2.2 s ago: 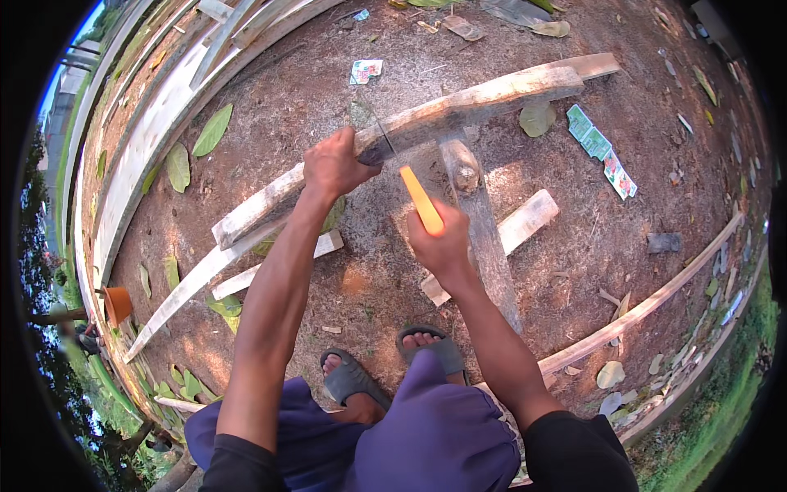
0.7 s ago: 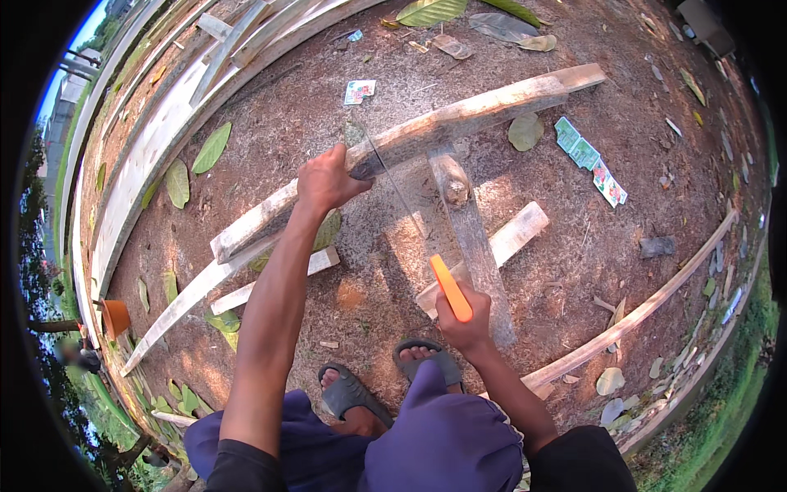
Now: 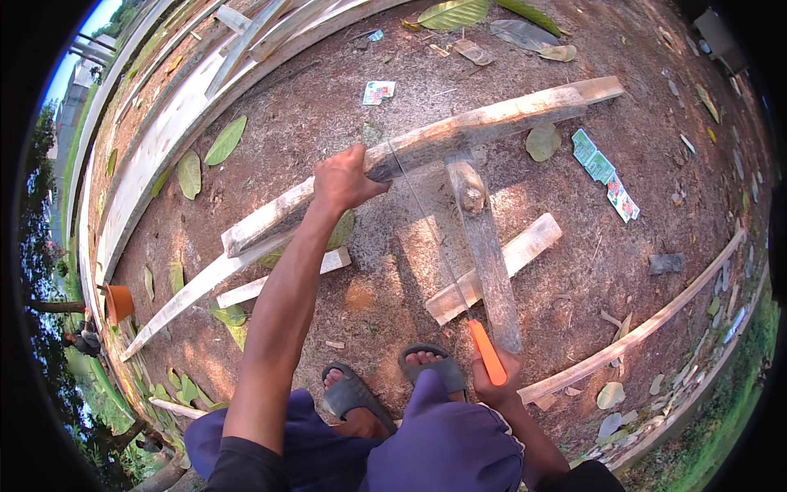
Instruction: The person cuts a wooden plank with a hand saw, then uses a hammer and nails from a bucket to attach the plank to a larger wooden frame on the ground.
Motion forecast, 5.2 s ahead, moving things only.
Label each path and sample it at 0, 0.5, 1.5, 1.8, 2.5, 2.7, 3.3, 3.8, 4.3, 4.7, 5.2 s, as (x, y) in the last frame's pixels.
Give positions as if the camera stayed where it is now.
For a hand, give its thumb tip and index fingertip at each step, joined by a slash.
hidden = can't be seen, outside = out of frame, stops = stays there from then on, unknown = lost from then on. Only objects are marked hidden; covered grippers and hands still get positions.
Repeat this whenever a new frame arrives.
hand saw with orange handle: (453, 280) (445, 241) (402, 147) (448, 273) (422, 200) (419, 190) (435, 228) (417, 195) (409, 176) (451, 268) (439, 267)
weathered wooden plank: (387, 155) (391, 160) (388, 156) (388, 158) (393, 155) (394, 154) (390, 157) (389, 159) (384, 154) (385, 158) (373, 165)
left hand: (392, 188)/(362, 172) (395, 186)/(370, 163) (396, 184)/(365, 163) (392, 188)/(361, 170) (397, 186)/(366, 167) (396, 182)/(364, 164) (392, 185)/(361, 167) (390, 187)/(360, 168) (390, 185)/(355, 166) (390, 188)/(355, 171) (385, 196)/(347, 178)
right hand: (478, 347)/(483, 354) (463, 285)/(458, 278) (411, 192)/(419, 202) (462, 342)/(464, 344) (431, 246)/(436, 251) (433, 238)/(436, 244) (447, 278)/(451, 285) (431, 242)/(434, 248) (417, 218)/(425, 226) (467, 327)/(475, 337) (455, 330)/(466, 338)

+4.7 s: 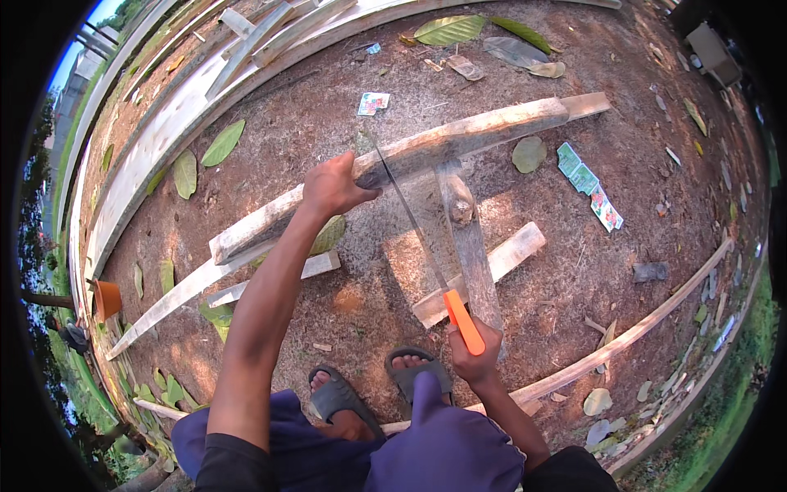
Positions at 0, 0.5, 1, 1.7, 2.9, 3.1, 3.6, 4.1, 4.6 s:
hand saw with orange handle: (437, 268) (424, 266) (429, 279) (394, 180) (396, 204) (380, 187) (374, 169) (378, 169) (389, 185)
weathered wooden plank: (375, 164) (364, 170) (362, 172) (373, 166) (368, 172) (363, 172) (359, 172) (365, 173) (368, 171)
right hand: (453, 325)/(461, 335) (440, 327)/(451, 335) (447, 343)/(450, 345) (404, 222)/(413, 229) (407, 243)/(413, 246) (390, 229)/(399, 235) (376, 198)/(385, 204) (389, 204)/(398, 212) (399, 223)/(407, 232)

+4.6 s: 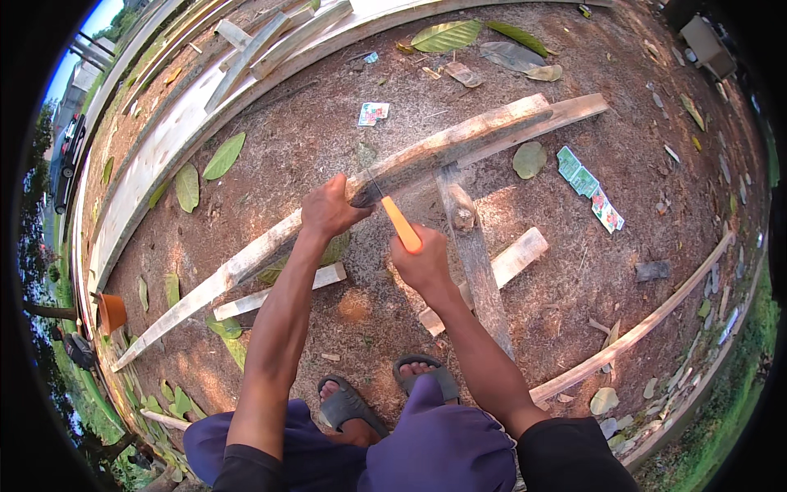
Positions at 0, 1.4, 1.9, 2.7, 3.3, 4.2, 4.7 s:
hand saw with orange handle: (386, 200) (423, 277) (400, 233) (421, 273) (407, 240) (431, 289) (422, 279)
right hand: (397, 237)/(406, 245) (442, 324)/(442, 325) (415, 272)/(421, 281) (442, 328)/(446, 332) (424, 284)/(429, 289) (451, 340)/(450, 339) (438, 324)/(440, 324)

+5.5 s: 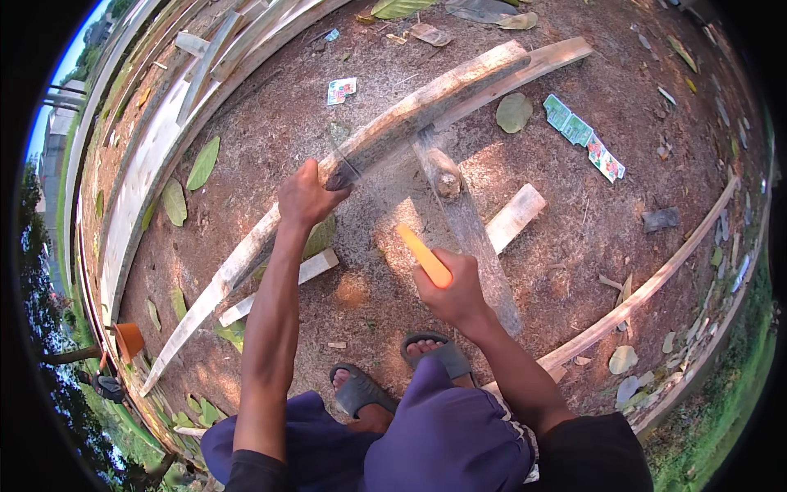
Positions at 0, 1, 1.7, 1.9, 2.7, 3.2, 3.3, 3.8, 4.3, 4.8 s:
hand saw with orange handle: (396, 224) (419, 257) (563, 234) (569, 230) (551, 234) (543, 228) (544, 227) (557, 226) (403, 234) (413, 245)
weathered wooden plank: (337, 166) (334, 166) (363, 178) (381, 207) (396, 210) (378, 202) (364, 194) (366, 176) (345, 154) (344, 154)
left hand: (355, 188)/(318, 182) (354, 188)/(313, 184) (364, 208)/(335, 189) (374, 227)/(356, 204) (378, 248)/(380, 213) (352, 240)/(357, 196) (340, 227)/(346, 186) (369, 208)/(335, 167) (360, 186)/(320, 167) (351, 189)/(319, 169)
right hand: (420, 270)/(428, 276) (439, 295)/(445, 302) (535, 302)/(538, 303) (549, 295)/(549, 299) (536, 293)/(536, 296) (529, 291)/(531, 301) (531, 291)/(533, 301) (532, 309)/(531, 314) (431, 302)/(436, 303) (440, 313)/(449, 318)

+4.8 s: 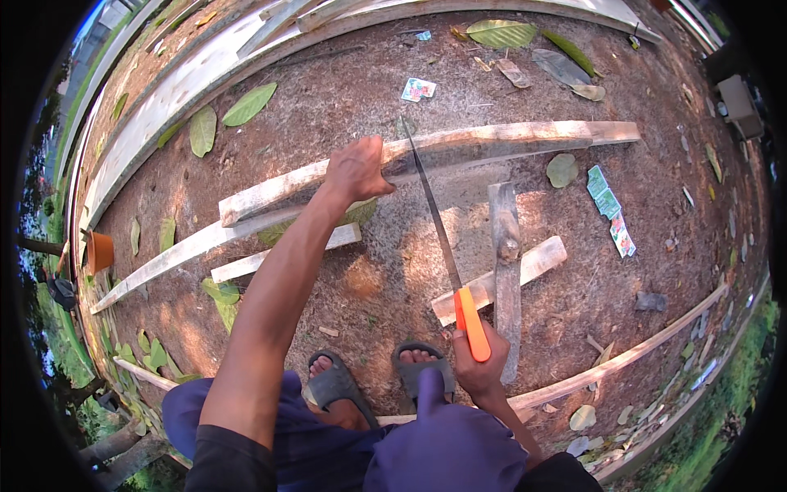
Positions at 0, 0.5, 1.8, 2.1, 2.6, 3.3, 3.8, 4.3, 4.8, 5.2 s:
hand saw with orange handle: (449, 261) (417, 175) (435, 252) (418, 162) (441, 273) (417, 162) (430, 193) (434, 235) (458, 295) (565, 286)
weathered wooden plank: (400, 154) (394, 160) (391, 154) (395, 157) (391, 161) (394, 157) (398, 160) (392, 161) (300, 189) (298, 192)
left hand: (395, 189)/(371, 159) (389, 188)/(368, 159) (394, 186)/(364, 162) (400, 186)/(367, 161) (403, 193)/(363, 166) (406, 180)/(370, 156) (408, 187)/(369, 163) (408, 190)/(368, 166) (403, 190)/(363, 163) (365, 198)/(363, 138)
right hand: (456, 331)/(462, 337) (427, 226)/(431, 235) (447, 310)/(449, 312) (424, 213)/(428, 220) (449, 317)/(452, 323) (427, 218)/(432, 226) (435, 239)/(438, 246) (443, 275)/(445, 278) (465, 352)/(473, 355) (526, 322)/(544, 321)

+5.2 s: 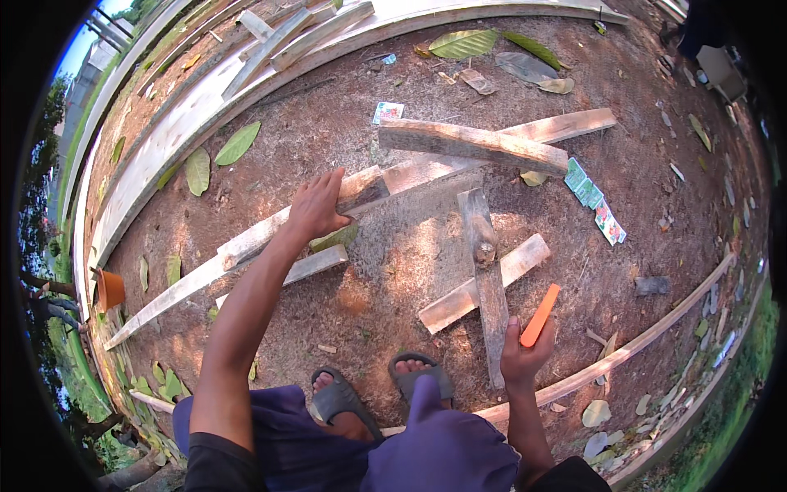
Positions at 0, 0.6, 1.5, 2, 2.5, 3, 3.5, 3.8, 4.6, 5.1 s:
weathered wooden plank: (293, 221) (306, 200) (306, 325) (327, 357) (257, 70) stops
short weathered wooden piece: (477, 144) (477, 144) (486, 152) (519, 269) (487, 285) (408, 276) (406, 290) (412, 283) (393, 267) (353, 265)
short pale wooden plank: (285, 274) (285, 274) (285, 274) (285, 274) (285, 274) (285, 274) (285, 274) (286, 279) (322, 266) (322, 271)
left hand: (349, 221)/(341, 165) (314, 221)/(297, 192) (309, 346)/(292, 324) (323, 381)/(308, 352) (260, 206)/(238, 160) (320, 342)/(309, 324) (287, 294)/(270, 274) (283, 288)/(271, 273) (323, 298)/(318, 287) (331, 293)/(324, 278)
right hand: (513, 322)/(532, 320) (498, 258)/(521, 234) (512, 176)/(520, 150) (525, 333)/(551, 324) (484, 352)/(514, 341) (443, 338)/(468, 322) (433, 353)/(456, 338) (434, 355)/(457, 335) (395, 310)/(417, 296) (368, 324)/(395, 305)

